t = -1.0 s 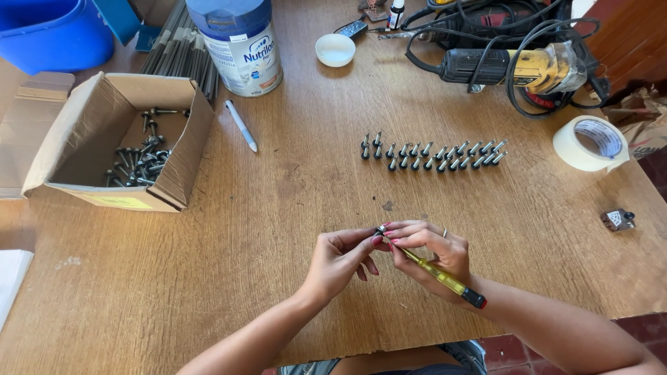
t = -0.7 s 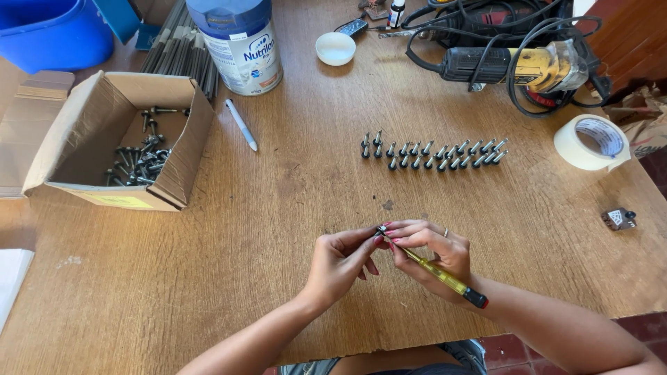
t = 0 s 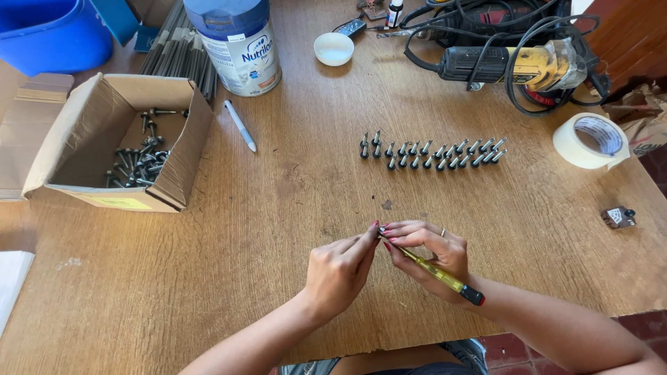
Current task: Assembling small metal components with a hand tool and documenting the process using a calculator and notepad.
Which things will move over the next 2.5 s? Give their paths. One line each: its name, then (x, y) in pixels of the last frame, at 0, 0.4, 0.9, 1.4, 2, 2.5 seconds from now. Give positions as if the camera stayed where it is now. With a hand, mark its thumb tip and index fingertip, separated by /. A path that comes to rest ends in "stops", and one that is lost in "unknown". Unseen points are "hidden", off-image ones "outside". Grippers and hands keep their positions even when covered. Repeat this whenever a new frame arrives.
left hand: (374, 243)/(377, 224) (378, 243)/(384, 227) (374, 243)/(380, 227) (376, 241)/(375, 225) (378, 243)/(377, 232) (375, 238)/(381, 238)

